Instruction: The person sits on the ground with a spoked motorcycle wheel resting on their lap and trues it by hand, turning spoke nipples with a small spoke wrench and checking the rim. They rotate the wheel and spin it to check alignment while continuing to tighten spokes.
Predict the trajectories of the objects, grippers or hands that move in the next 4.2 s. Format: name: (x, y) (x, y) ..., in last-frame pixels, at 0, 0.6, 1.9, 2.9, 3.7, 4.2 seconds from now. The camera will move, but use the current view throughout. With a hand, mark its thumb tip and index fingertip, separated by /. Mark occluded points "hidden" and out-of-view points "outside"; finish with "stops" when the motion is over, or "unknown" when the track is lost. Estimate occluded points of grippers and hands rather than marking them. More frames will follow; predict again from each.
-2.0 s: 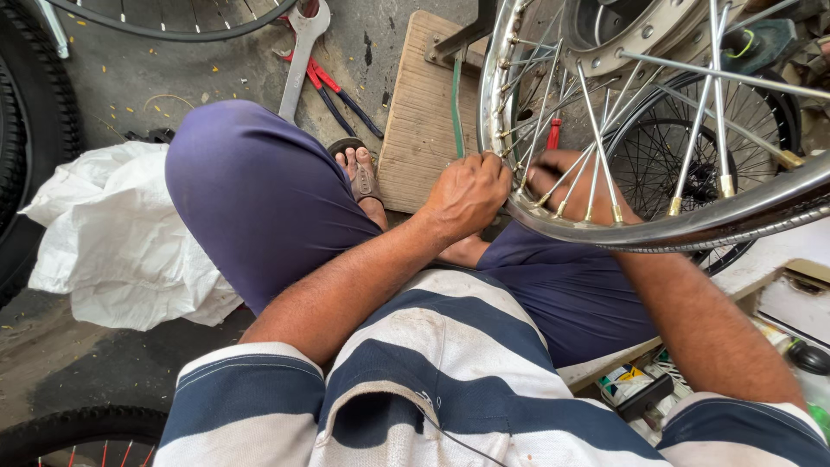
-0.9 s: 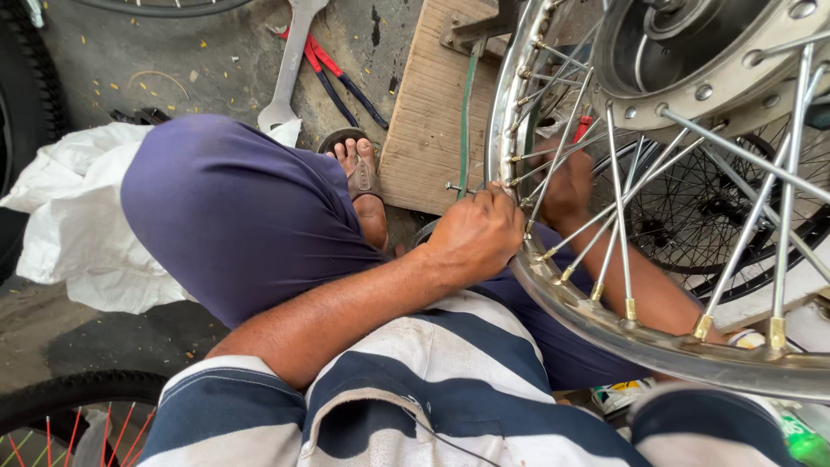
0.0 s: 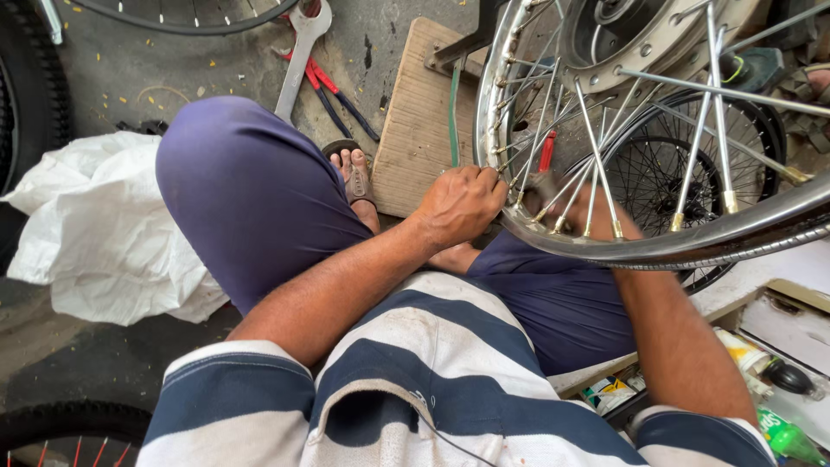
chrome spoked motorcycle wheel: (648, 78) (643, 86) (640, 81) (637, 84) (629, 102) (638, 99)
left hand: (491, 197)/(487, 193) (493, 196)/(490, 190) (483, 216)/(485, 199) (487, 196)/(492, 171) (490, 208)/(489, 188) (486, 196)/(485, 179)
right hand: (544, 203)/(550, 174) (529, 197)/(526, 183) (525, 209)/(522, 196) (542, 186)/(536, 189) (543, 130)/(530, 145) (560, 164)/(552, 174)

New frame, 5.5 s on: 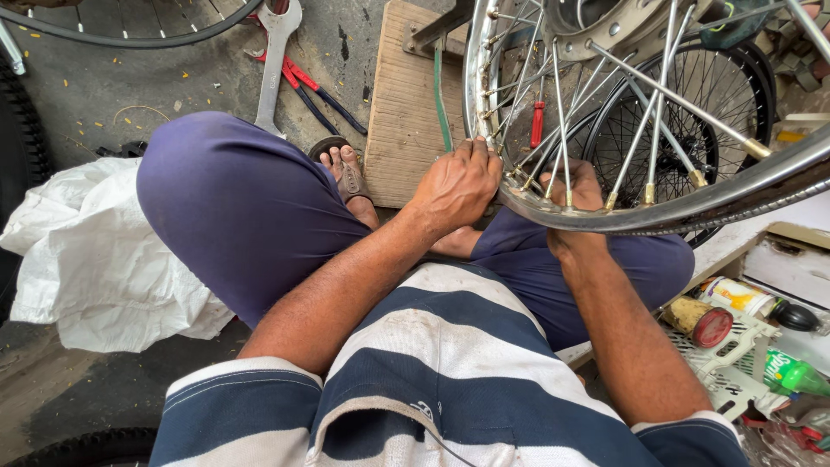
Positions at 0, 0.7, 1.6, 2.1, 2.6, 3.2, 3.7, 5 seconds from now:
small metal spoke wrench: (534, 185) hidden (534, 182) (523, 171) (513, 160) (532, 182) hidden (534, 178)
left hand: (482, 174)/(483, 152) (489, 187)/(483, 177) (484, 177)/(481, 166) (487, 192)/(485, 170) (486, 185)/(482, 175) (485, 177)/(482, 171) (488, 193)/(482, 179) (481, 174)/(479, 164)
right hand: (548, 171)/(556, 161) (526, 91)/(520, 89) (536, 186)/(542, 168) (553, 143)/(539, 150) (511, 165)/(506, 145) (541, 189)/(542, 177) (557, 136)/(539, 147) (543, 182)/(543, 170)

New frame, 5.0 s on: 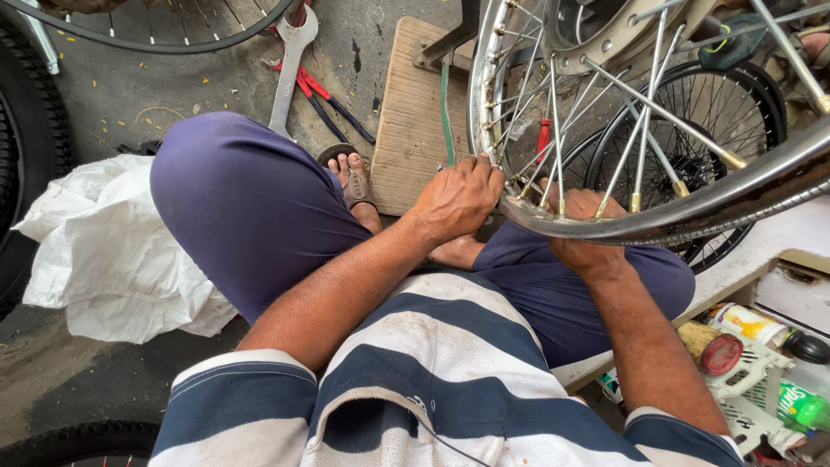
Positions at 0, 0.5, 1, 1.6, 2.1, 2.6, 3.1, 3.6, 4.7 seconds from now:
chrome spoked motorcycle wheel: (629, 65) (625, 74) (621, 77) (621, 85) (621, 77) (628, 67) (628, 70) (622, 90) (663, 47)
small metal spoke wrench: (537, 192) (528, 196) (526, 198) (517, 177) (509, 159) hidden hidden hidden (682, 212)
left hand: (486, 186)/(483, 177) (486, 187)/(484, 174) (484, 188)/(482, 175) (486, 202)/(484, 185) (482, 193)/(480, 182) (483, 182)/(482, 169) (485, 184)/(485, 168) (490, 205)/(491, 182) (462, 45)/outside
right hand: (546, 196)/(547, 184) (533, 210)/(533, 189) (540, 198)/(525, 191) (576, 162)/(556, 175) (515, 96)/(500, 124) (545, 150)/(536, 163) (546, 186)/(538, 192) (572, 161)/(561, 171) (656, 202)/(662, 175)

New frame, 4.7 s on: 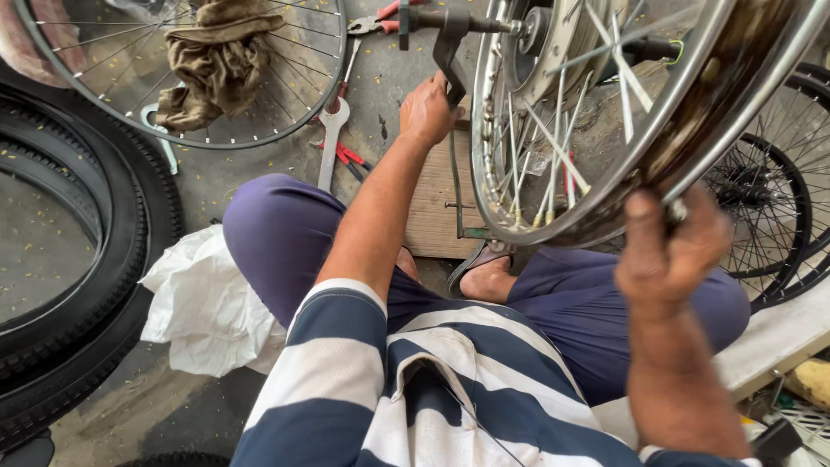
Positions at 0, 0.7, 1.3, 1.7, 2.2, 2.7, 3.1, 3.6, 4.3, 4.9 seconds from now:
chrome spoked motorcycle wheel: (610, 71) (602, 93) (604, 90) (607, 92) (607, 86) stops
small metal spoke wrench: (676, 211) (585, 278) (580, 277) (579, 278) (590, 273) (591, 275) (598, 274) hidden hidden (642, 288)
left hand: (469, 107)/(450, 74) (473, 102)/(456, 88) stops
right hand: (644, 206)/(648, 181) (565, 261)/(570, 259) (558, 264)/(563, 255) (558, 266)/(563, 257) (565, 271)/(575, 248) (571, 267)/(578, 242) (575, 267)/(580, 245) (547, 255)/(545, 239) (523, 217)/(512, 181) (607, 267)/(593, 272)

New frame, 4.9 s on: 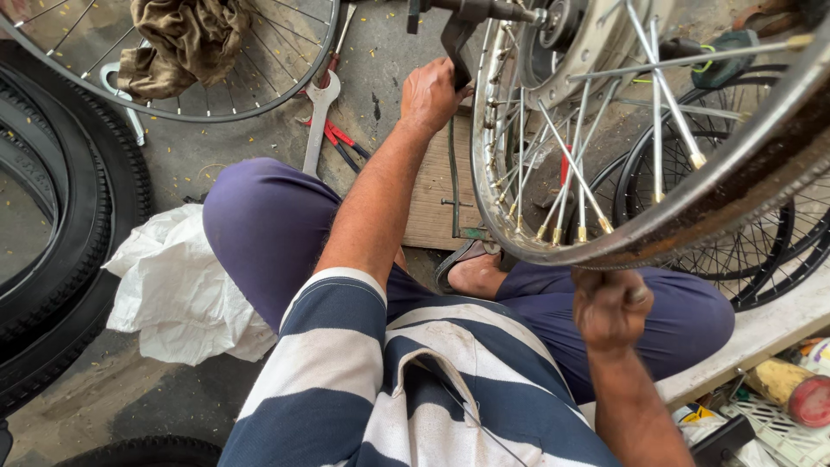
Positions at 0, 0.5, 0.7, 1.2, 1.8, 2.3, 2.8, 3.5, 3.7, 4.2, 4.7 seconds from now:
chrome spoked motorcycle wheel: (625, 80) (624, 84) (624, 79) (617, 86) (625, 91) (635, 90) (647, 94) (632, 107) (635, 115) (638, 136) (628, 130)
small metal spoke wrench: (635, 296) (588, 283) (572, 279) hidden hidden hidden hidden (520, 209) hidden hidden hidden
left hand: (479, 84)/(459, 66) (478, 84)/(457, 69) (481, 83)/(462, 69) (476, 120)/(458, 109) (492, 217)/(491, 204) (506, 225)/(500, 217) (511, 236)/(505, 227) (491, 212)/(493, 222) (501, 201)/(521, 222) (505, 219)/(518, 220) (488, 198)/(529, 210)
right hand: (602, 271)/(588, 276) (525, 241)/(525, 222) (552, 264)/(557, 250) (726, 195)/(724, 191) (530, 184)/(534, 178) (531, 187)/(535, 187) (535, 180)/(541, 196) (523, 205)/(527, 205) (527, 208)/(531, 206) (528, 186)/(525, 191) (527, 221)/(536, 228)

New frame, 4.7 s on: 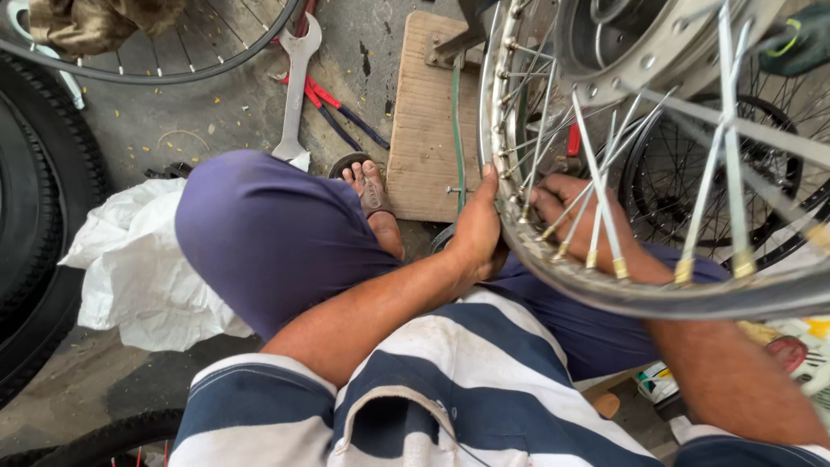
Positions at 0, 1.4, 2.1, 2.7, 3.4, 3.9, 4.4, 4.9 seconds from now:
chrome spoked motorcycle wheel: (655, 97) (672, 55) (672, 61) (669, 91) (675, 57) (663, 83) (659, 73) (673, 62)
left hand: (491, 168)/(534, 181) (508, 167)/(531, 165) (509, 164)/(537, 168) (521, 197)/(532, 194) (517, 169)/(547, 180) (517, 187)/(538, 192) (511, 183)/(535, 194) (515, 171)/(541, 182)
right hand: (532, 195)/(540, 201) (549, 188)/(543, 160) (570, 215)/(584, 206) (543, 137)/(540, 136) (575, 204)/(578, 195) (579, 163)/(580, 182) (543, 158)/(541, 147) (571, 192)/(574, 184)

